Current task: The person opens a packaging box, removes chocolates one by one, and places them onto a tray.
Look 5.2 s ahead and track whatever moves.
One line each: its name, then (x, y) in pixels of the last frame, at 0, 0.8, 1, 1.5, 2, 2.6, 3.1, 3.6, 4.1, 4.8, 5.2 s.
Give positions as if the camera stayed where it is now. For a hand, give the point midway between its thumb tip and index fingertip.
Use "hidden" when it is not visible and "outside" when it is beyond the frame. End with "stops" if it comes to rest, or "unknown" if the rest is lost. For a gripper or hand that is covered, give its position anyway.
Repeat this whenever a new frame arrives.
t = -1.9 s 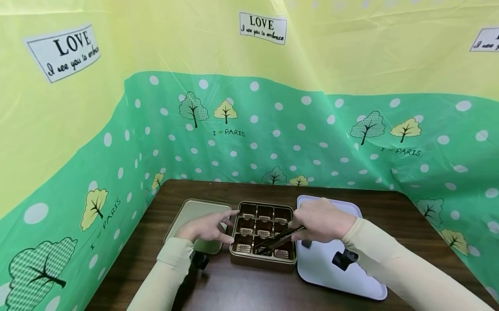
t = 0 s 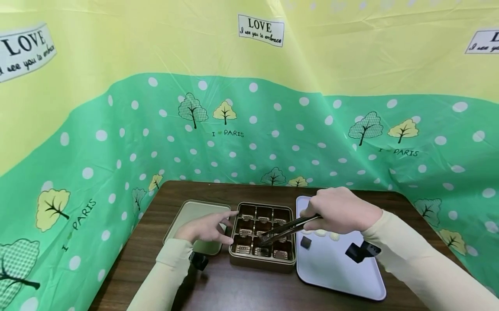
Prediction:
black tongs: (293, 226) (326, 219) (336, 218) (352, 229) (358, 234) (353, 232) (350, 233) (346, 225) (331, 226) (317, 234) (308, 238)
oval dark chocolate: (264, 244) (288, 230) (300, 229) (317, 240) (326, 247) stops
right hand: (312, 229) (347, 220) (355, 220) (374, 231) (380, 235) (374, 233) (368, 235) (365, 227) (349, 227) (330, 237) (325, 244)

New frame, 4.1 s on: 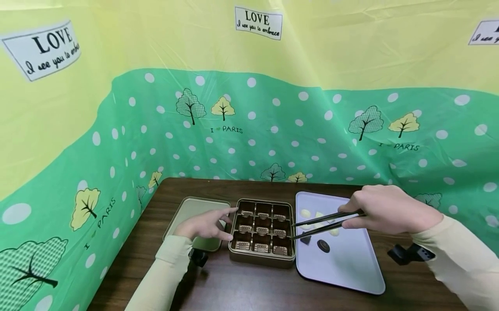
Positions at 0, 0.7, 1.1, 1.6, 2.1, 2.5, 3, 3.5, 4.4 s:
black tongs: (331, 222) (317, 231) (307, 234) (303, 236) (303, 232) (306, 225) (327, 217) (358, 224) (369, 237)
triangular brown chocolate: (280, 251) (280, 251) (280, 251) (280, 250) (278, 247) (279, 238) (294, 227) (324, 232) (339, 247)
right hand: (349, 223) (329, 233) (324, 240) (323, 242) (322, 236) (326, 229) (347, 218) (380, 224) (393, 236)

